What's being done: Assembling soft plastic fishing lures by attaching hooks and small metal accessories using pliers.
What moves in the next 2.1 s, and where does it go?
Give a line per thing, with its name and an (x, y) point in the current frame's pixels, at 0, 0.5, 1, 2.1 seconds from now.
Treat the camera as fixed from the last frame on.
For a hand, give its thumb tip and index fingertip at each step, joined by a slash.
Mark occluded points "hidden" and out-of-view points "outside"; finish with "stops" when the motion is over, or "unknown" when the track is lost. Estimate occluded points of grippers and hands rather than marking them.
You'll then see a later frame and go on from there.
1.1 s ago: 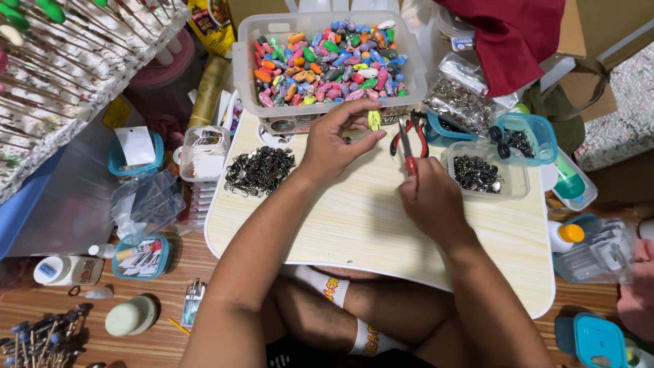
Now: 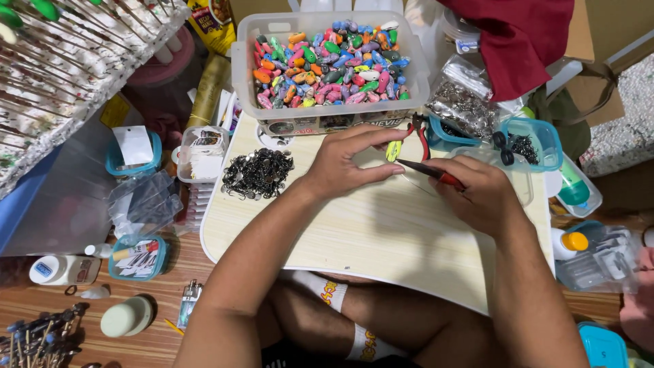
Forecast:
small yellow plastic lure: (393, 150) (393, 152) (395, 152) (369, 119)
red-handled needle-nose pliers: (434, 172) (432, 173) (434, 175) (382, 177)
left hand: (399, 172)/(403, 133) (398, 176)/(405, 135) (398, 174)/(402, 130) (363, 123)/(366, 100)
right hand: (433, 183)/(425, 165) (432, 183)/(426, 164) (431, 186)/(429, 170) (384, 191)/(396, 186)

